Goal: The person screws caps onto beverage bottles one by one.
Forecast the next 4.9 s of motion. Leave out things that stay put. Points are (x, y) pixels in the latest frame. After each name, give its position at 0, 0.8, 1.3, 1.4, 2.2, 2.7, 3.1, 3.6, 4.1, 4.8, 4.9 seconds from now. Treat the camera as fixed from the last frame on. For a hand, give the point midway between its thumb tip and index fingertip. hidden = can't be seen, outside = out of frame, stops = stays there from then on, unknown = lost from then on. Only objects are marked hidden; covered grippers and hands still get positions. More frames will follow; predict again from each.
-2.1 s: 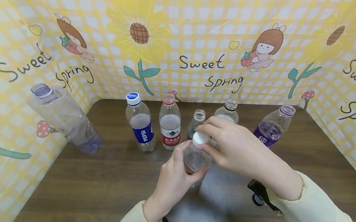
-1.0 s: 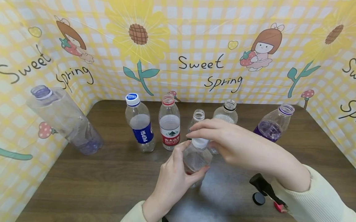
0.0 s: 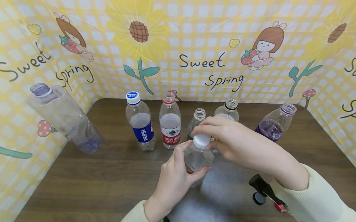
clear bottle with red and white barcode label: (197, 162) (198, 162) (198, 162) (198, 162) (197, 162) (192, 160) (172, 151) (127, 140) (102, 134) (106, 129) (106, 129)
plain white cap: (201, 140) (201, 139) (202, 139) (202, 139) (202, 138) (194, 135) (165, 126) (105, 115) (77, 108) (88, 105) (89, 103)
left hand: (193, 154) (193, 155) (192, 157) (192, 157) (191, 155) (185, 154) (163, 146) (115, 137) (88, 128) (93, 121) (94, 121)
right hand: (194, 142) (194, 140) (193, 140) (193, 139) (192, 137) (217, 138) (255, 150) (276, 167) (276, 175) (276, 180) (276, 180)

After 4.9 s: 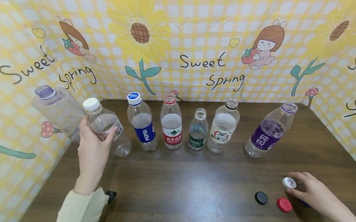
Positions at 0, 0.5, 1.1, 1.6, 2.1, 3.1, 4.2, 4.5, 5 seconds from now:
large purple-tinted bottle: (65, 115) (65, 115) (65, 115) (65, 115) (65, 115) (68, 118) (63, 126) (64, 135) (73, 151)
white cap with mountain logo: (289, 183) (289, 183) (289, 183) (289, 182) (290, 182) (290, 173) (287, 169) (282, 168) (274, 162)
left hand: (96, 121) (101, 119) (100, 120) (91, 121) (60, 121) (61, 117) (62, 124) (60, 132) (71, 150)
right hand: (278, 180) (280, 181) (278, 181) (279, 180) (279, 180) (280, 170) (276, 168) (272, 167) (264, 161)

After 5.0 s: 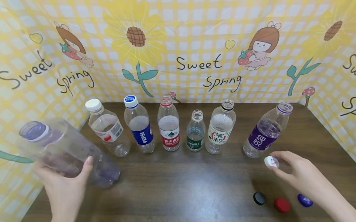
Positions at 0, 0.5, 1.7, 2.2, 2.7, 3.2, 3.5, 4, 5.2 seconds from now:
large purple-tinted bottle: (68, 154) (102, 155) (191, 162) (198, 160) (200, 157) stops
white cap with mountain logo: (271, 162) (259, 157) (222, 129) (208, 126) (205, 129) (204, 131) stops
left hand: (68, 154) (104, 160) (183, 162) (190, 159) (192, 159) stops
right hand: (261, 161) (250, 156) (215, 132) (202, 128) (197, 131) (197, 135) stops

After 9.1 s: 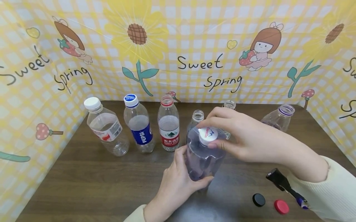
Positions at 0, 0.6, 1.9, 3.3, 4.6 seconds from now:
large purple-tinted bottle: (205, 159) (204, 158) (193, 161) (50, 132) (68, 123)
white cap with mountain logo: (208, 135) (207, 133) (197, 138) (9, 103) (42, 95)
left hand: (194, 161) (194, 160) (182, 163) (47, 134) (66, 122)

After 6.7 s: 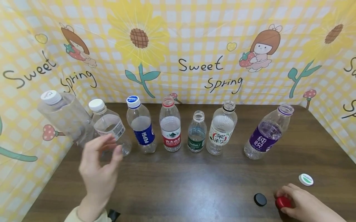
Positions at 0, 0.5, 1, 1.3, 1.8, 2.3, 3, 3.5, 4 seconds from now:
red-collared water bottle with mountain label: (170, 127) (170, 127) (170, 127) (171, 126) (171, 127) (172, 133) (189, 154) (199, 166) (203, 170)
red cap: (283, 202) (286, 190) (273, 173) (264, 162) (249, 151) (243, 142) (229, 133) (214, 139) (209, 145)
left hand: (110, 139) (153, 130) (163, 120) (164, 119) (164, 119) (165, 127) (182, 148) (192, 160) (197, 164)
right hand: (271, 202) (273, 191) (260, 174) (251, 164) (236, 155) (229, 144) (216, 137) (203, 142) (199, 148)

